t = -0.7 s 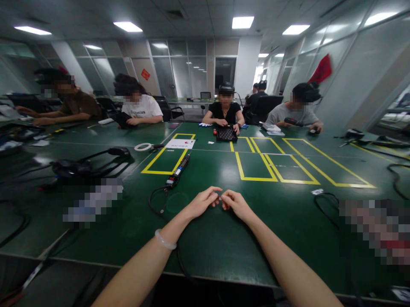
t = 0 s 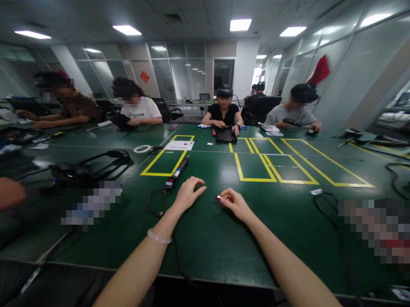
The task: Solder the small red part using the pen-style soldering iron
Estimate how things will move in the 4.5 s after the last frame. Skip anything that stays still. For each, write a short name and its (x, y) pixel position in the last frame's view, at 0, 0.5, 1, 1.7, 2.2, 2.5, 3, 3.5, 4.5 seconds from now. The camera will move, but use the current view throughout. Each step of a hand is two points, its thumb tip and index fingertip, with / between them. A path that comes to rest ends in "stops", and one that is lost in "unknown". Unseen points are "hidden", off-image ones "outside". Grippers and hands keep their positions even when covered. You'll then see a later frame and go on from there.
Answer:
black and blue pen-style soldering iron: (179, 171) (179, 169) (189, 174) (217, 184) (220, 182) (219, 183) (217, 180) (189, 172) (176, 168)
left hand: (204, 187)/(203, 184) (179, 185)/(172, 176) (192, 191)/(186, 182) (216, 207)/(213, 192) (218, 205)/(213, 189) (217, 204)/(212, 194) (210, 199)/(206, 189) (185, 186)/(180, 181) (171, 179)/(168, 178)

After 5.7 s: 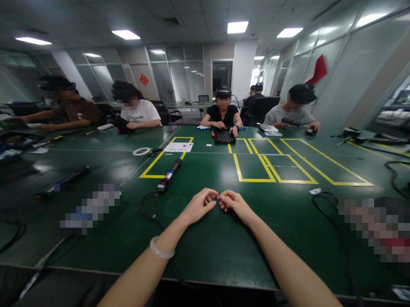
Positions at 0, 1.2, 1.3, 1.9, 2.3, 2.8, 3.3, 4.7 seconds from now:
black and blue pen-style soldering iron: (170, 174) (170, 174) (173, 172) (174, 174) (190, 181) (214, 188) (216, 187) (167, 172)
small red part: (218, 197) (218, 197) (217, 198) (216, 200) (214, 202) (214, 205) (213, 205) hidden
left hand: (216, 201)/(219, 196) (183, 182)/(179, 173) (177, 183)/(171, 172) (176, 190)/(169, 181) (193, 199)/(186, 190) (215, 210)/(209, 198) (219, 208)/(211, 199) (168, 185)/(160, 180)
right hand: (221, 197)/(220, 199) (220, 200)/(221, 198) (220, 200)/(220, 198) (218, 203)/(219, 200) (215, 205)/(217, 203) (216, 208)/(217, 207) (216, 205)/(216, 207) (220, 203)/(218, 205)

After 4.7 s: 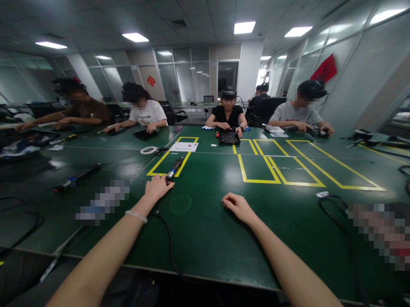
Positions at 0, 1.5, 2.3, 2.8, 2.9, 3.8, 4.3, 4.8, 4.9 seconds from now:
black and blue pen-style soldering iron: (174, 171) (173, 173) (173, 173) (174, 171) (175, 171) (210, 184) (220, 186) stops
left hand: (174, 183)/(166, 177) (217, 195)/(223, 192) (217, 196)/(218, 195) (176, 184)/(167, 176) (175, 183)/(168, 178) (211, 204)/(205, 193) (219, 208)/(214, 191) (222, 207)/(214, 189) (223, 206)/(213, 189)

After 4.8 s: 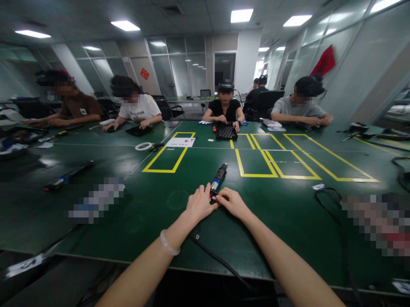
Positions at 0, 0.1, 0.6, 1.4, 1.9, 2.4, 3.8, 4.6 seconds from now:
black and blue pen-style soldering iron: (218, 181) (218, 181) (217, 180) (172, 164) (169, 167) (169, 167) (170, 165) (216, 180)
small red part: (214, 198) (215, 198) hidden hidden (193, 174) (215, 196) stops
left hand: (219, 202)/(211, 184) (220, 201)/(210, 184) (214, 197)/(208, 183) (170, 177)/(164, 172) (194, 175)/(195, 174) (214, 192)/(218, 182) (172, 180)/(164, 173) (217, 202)/(209, 192)

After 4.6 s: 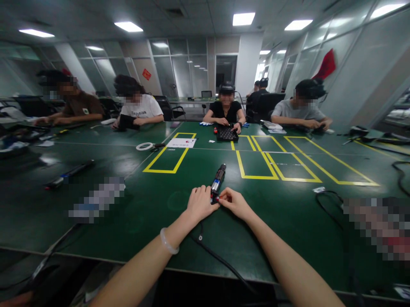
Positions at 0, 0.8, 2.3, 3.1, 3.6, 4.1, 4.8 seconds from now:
black and blue pen-style soldering iron: (218, 182) (219, 180) (182, 166) (182, 166) (182, 166) (181, 168) (201, 177)
small red part: (217, 199) hidden (196, 179) (223, 193) (220, 193) (220, 194) (217, 196)
left hand: (219, 203)/(211, 193) (219, 199)/(211, 191) (196, 175)/(198, 177) (223, 195)/(224, 191) (217, 191)/(220, 191) (180, 184)/(172, 172) (203, 196)/(196, 187)
right hand: (219, 201)/(221, 199) (222, 196)/(220, 198) (222, 196)/(220, 198) (224, 192)/(225, 199) (222, 194)/(222, 193) (222, 196)/(222, 195) (219, 196)/(220, 195)

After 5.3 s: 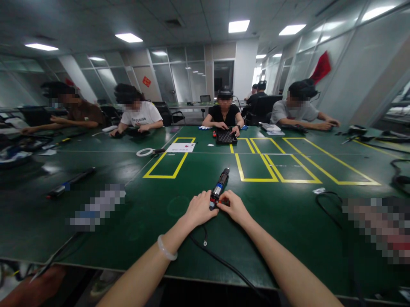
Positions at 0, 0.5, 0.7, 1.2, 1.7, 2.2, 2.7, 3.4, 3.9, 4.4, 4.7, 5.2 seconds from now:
black and blue pen-style soldering iron: (219, 187) (220, 186) (221, 184) (203, 179) (173, 172) (175, 169) (170, 175) (170, 175) (170, 175) (171, 173) (172, 175) (202, 185)
left hand: (217, 210)/(213, 196) (220, 209)/(214, 191) (222, 204)/(214, 194) (199, 195)/(193, 187) (172, 184)/(165, 180) (178, 176)/(175, 177) (217, 199)/(221, 194) (216, 203)/(219, 200) (196, 187)/(194, 180) (171, 188)/(165, 179) (174, 189)/(168, 182) (204, 204)/(198, 195)

